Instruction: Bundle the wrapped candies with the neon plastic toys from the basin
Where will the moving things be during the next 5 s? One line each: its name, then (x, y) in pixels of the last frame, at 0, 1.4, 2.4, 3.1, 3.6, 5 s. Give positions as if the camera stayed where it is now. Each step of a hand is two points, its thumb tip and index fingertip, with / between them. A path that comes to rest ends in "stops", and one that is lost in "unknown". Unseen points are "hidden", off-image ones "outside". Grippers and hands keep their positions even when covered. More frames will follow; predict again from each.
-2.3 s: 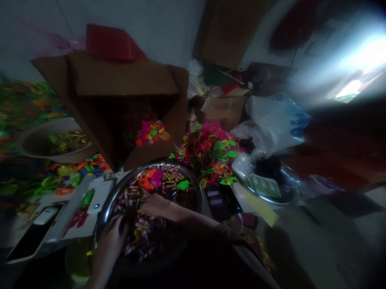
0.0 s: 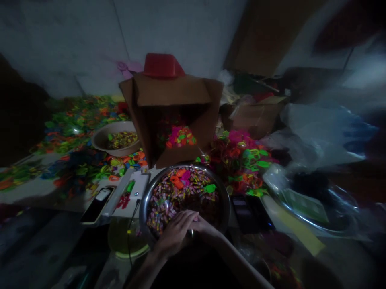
orange plastic toy: (174, 179) (174, 179) (174, 180) (177, 209) (181, 216) (221, 164)
orange plastic toy: (179, 185) (179, 185) (179, 185) (179, 185) (179, 185) (178, 200)
left hand: (189, 230)/(199, 214) (161, 224)/(164, 219) (173, 182)/(173, 180) (179, 211)/(179, 207) (183, 217)/(184, 214) (178, 205)/(180, 201)
right hand: (185, 215)/(185, 207) (179, 190)/(186, 185) (194, 195)/(192, 193) (196, 220)/(186, 207) (195, 225)/(187, 216) (238, 173)/(237, 172)

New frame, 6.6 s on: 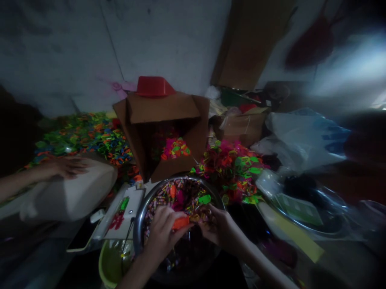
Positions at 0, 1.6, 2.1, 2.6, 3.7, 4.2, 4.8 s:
orange plastic toy: (182, 222) (194, 237) (226, 159) hidden hidden hidden hidden
orange plastic toy: (173, 191) (173, 191) (173, 189) (176, 195) (194, 217) (199, 226) (201, 235)
left hand: (188, 223)/(184, 217) (191, 236)/(198, 232) (172, 194)/(171, 192) (179, 194)/(177, 195) (202, 228)/(197, 212) (204, 233)/(204, 223) (204, 236)/(207, 231)
right hand: (202, 225)/(199, 219) (208, 244)/(199, 244) (250, 176)/(254, 174) (215, 206)/(217, 205) (220, 230)/(207, 223) (220, 231)/(215, 231) (222, 236)/(215, 235)

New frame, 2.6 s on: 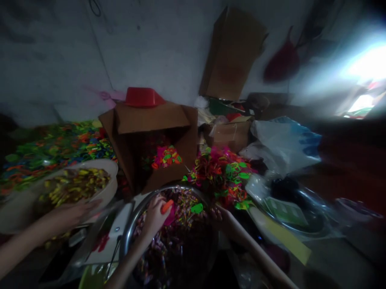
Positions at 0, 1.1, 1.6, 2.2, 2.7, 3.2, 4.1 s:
orange plastic toy: (166, 207) (184, 231) (189, 241) (191, 250) (184, 256) hidden hidden
magenta plastic toy: (169, 218) (169, 218) (169, 218) (169, 218) (169, 218) (166, 219) (182, 232)
left hand: (170, 206)/(168, 207) (192, 242)/(187, 225) (194, 248)/(194, 236) (194, 251)/(198, 245) (192, 259)/(194, 255) (167, 222)/(164, 220) (191, 242)/(184, 229)
right hand: (206, 217)/(209, 215) (210, 243)/(197, 236) (210, 243)/(206, 244) (213, 249)/(205, 248) (211, 252)/(204, 255) (236, 191)/(233, 185) (204, 235)/(193, 232)

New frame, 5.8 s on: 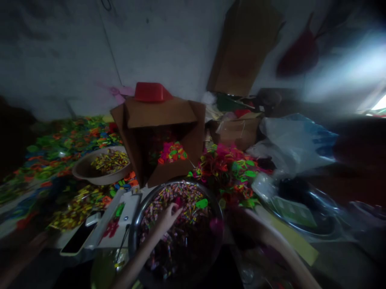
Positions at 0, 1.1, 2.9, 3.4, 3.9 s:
magenta plastic toy: (179, 202) (199, 219) (220, 202) hidden hidden
left hand: (181, 210)/(181, 209) (209, 224)/(204, 219) (200, 211)/(201, 206) (208, 203)/(207, 202) (208, 214)/(206, 210)
right hand: (230, 208)/(230, 210) (219, 220)/(213, 215) (238, 199)/(239, 203) (228, 211)/(228, 212) (214, 214)/(211, 209)

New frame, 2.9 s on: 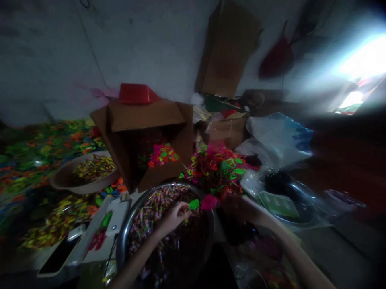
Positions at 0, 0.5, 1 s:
green plastic toy: (194, 205) (196, 203) (191, 213)
left hand: (190, 213)/(191, 208) (199, 204)/(198, 203) (197, 215)/(195, 211)
right hand: (225, 198)/(227, 202) (216, 211)/(217, 211) (203, 215)/(200, 210)

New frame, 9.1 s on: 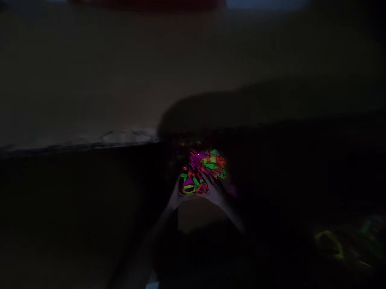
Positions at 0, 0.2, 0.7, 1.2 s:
right hand: (199, 193)/(202, 172) (200, 190)/(201, 169) (201, 186)/(197, 173) (190, 192)/(190, 176)

